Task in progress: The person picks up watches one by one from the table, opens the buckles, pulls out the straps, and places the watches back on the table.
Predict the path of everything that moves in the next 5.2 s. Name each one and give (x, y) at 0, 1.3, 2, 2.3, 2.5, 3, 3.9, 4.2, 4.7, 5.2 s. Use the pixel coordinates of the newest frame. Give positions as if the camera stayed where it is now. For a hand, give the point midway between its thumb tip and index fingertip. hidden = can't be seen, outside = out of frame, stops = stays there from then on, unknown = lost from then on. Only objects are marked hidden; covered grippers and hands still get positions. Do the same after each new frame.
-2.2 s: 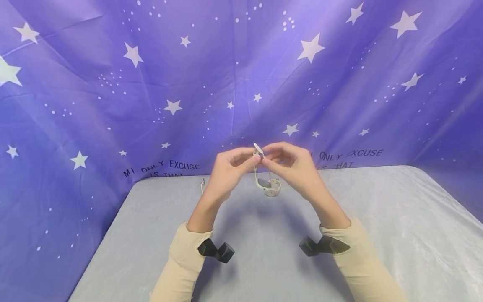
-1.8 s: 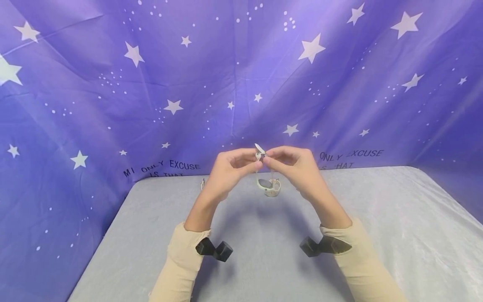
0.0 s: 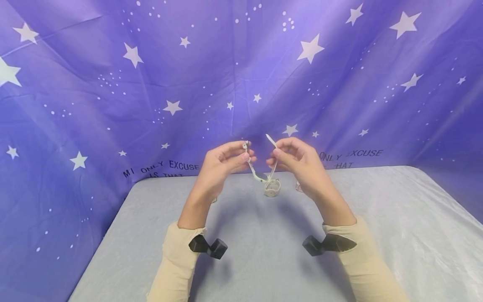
mint green watch: (261, 175) (255, 171) (243, 174) (242, 176) (241, 180) (239, 188) (238, 193) stops
left hand: (253, 150) (241, 149) (233, 154) (233, 158) (233, 162) (233, 174) (233, 181) (233, 178) (232, 179) (232, 186)
right hand: (277, 151) (281, 143) (263, 150) (259, 154) (256, 157) (250, 167) (249, 175) (249, 178) (248, 179) (246, 182)

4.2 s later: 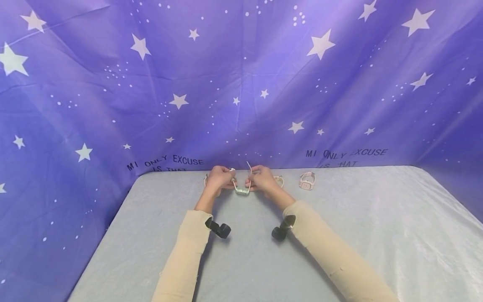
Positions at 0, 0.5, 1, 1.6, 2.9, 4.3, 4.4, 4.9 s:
left hand: (238, 174) (236, 175) (236, 182) (234, 182) (235, 184) (268, 169) (271, 174) (273, 184)
right hand: (253, 174) (251, 175) (250, 178) (250, 178) (249, 179) (273, 163) (279, 168) (285, 181)

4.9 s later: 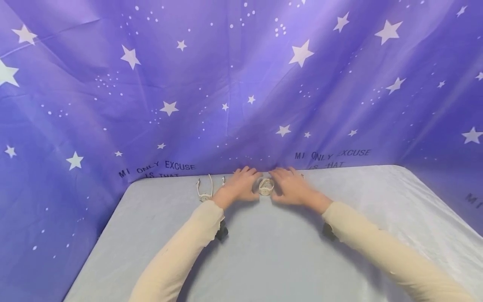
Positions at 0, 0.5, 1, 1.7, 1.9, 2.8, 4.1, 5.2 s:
beige watch: (266, 186) (266, 186) (265, 186) (264, 186) (264, 186) (262, 176) (263, 160) (265, 161)
left hand: (264, 186) (265, 186) (265, 186) (266, 187) (265, 187) (264, 179) (261, 162) (260, 161)
right hand: (274, 183) (275, 184) (274, 185) (272, 186) (271, 185) (271, 176) (274, 159) (272, 158)

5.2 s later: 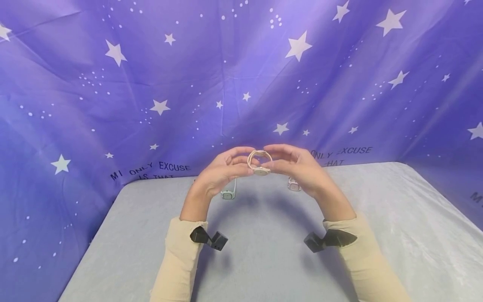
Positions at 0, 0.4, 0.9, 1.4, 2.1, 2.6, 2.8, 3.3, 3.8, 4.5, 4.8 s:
beige watch: (260, 163) (260, 163) (260, 165) (260, 167) (263, 172) (263, 173) (262, 172) (260, 175) stops
left hand: (256, 162) (257, 162) (256, 163) (258, 166) (262, 170) stops

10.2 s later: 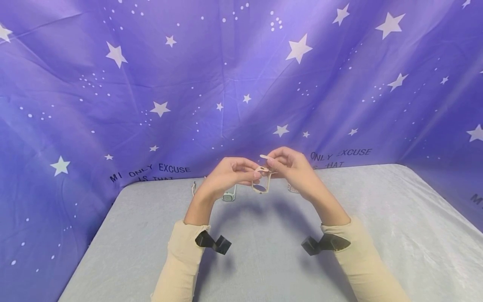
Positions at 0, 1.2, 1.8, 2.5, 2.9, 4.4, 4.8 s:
left hand: (264, 174) (265, 177) (266, 180) (266, 180) (266, 179) (272, 169) (272, 167)

